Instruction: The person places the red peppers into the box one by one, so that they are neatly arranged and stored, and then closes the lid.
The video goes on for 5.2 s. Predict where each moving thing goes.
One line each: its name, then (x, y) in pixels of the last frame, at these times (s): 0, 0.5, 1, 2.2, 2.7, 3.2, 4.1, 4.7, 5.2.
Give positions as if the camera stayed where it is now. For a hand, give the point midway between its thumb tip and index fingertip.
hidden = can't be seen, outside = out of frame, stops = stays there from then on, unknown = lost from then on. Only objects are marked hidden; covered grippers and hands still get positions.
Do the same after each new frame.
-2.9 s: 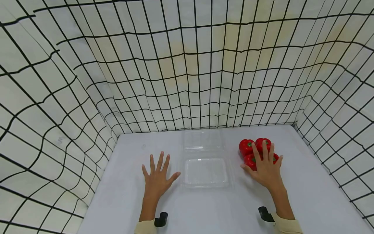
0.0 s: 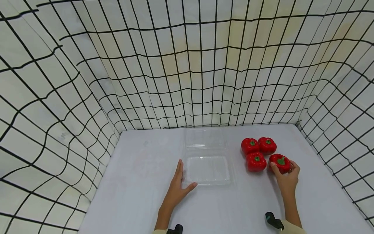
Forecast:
red bell pepper: (280, 164) (288, 164) (273, 155) (215, 158) (203, 161) (198, 160) stops
right hand: (275, 161) (283, 159) (268, 148) (207, 156) (195, 160) (189, 159) (189, 156) (189, 157) (192, 155)

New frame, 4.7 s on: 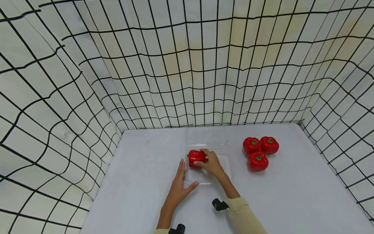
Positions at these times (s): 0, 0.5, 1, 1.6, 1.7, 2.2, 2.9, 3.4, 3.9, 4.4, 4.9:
red bell pepper: (258, 161) (258, 161) (258, 161) (258, 161) (258, 161) (259, 160) (258, 160) (259, 161) (258, 156) (243, 152) (230, 151)
right hand: (190, 156) (194, 155) (209, 144) (244, 143) (247, 145) (251, 156) (249, 161) (250, 161) (249, 156) (235, 153) (224, 152)

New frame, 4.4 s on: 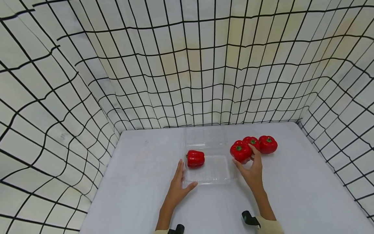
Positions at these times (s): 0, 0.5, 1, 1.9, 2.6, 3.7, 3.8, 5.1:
red bell pepper: (241, 151) (229, 151) (221, 153) (218, 157) stops
right hand: (234, 153) (223, 151) (212, 153) (209, 156) (210, 157) (214, 155) (216, 154) (264, 143)

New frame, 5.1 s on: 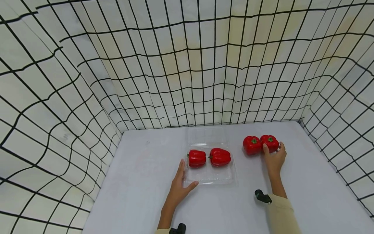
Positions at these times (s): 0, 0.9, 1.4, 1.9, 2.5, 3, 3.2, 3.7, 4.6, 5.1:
red bell pepper: (269, 144) (276, 143) (280, 146) (280, 146) (273, 146) (253, 145) (235, 149) (214, 161) (201, 171) (198, 171)
right hand: (265, 143) (271, 143) (274, 144) (275, 144) (272, 141) (249, 142) (233, 148) (208, 161) (192, 170) (193, 170)

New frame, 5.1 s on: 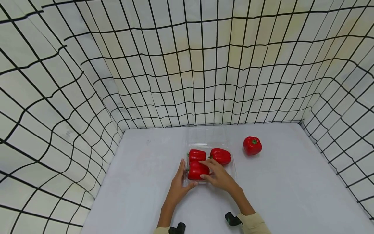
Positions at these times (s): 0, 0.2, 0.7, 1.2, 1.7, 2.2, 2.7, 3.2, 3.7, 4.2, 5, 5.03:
right hand: (193, 170) (193, 170) (192, 169) (193, 170) (193, 170) (194, 168) (213, 153) (246, 144) stops

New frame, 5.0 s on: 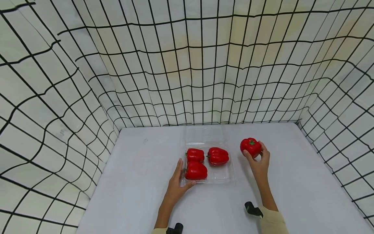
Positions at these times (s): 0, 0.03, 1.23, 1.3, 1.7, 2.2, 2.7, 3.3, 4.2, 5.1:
red bell pepper: (251, 148) (250, 148) (222, 167) (222, 167) (221, 169) (221, 171) stops
right hand: (244, 146) (244, 146) (213, 165) (213, 166) (212, 167) (211, 169) (210, 170) (210, 169) (212, 167) (227, 140)

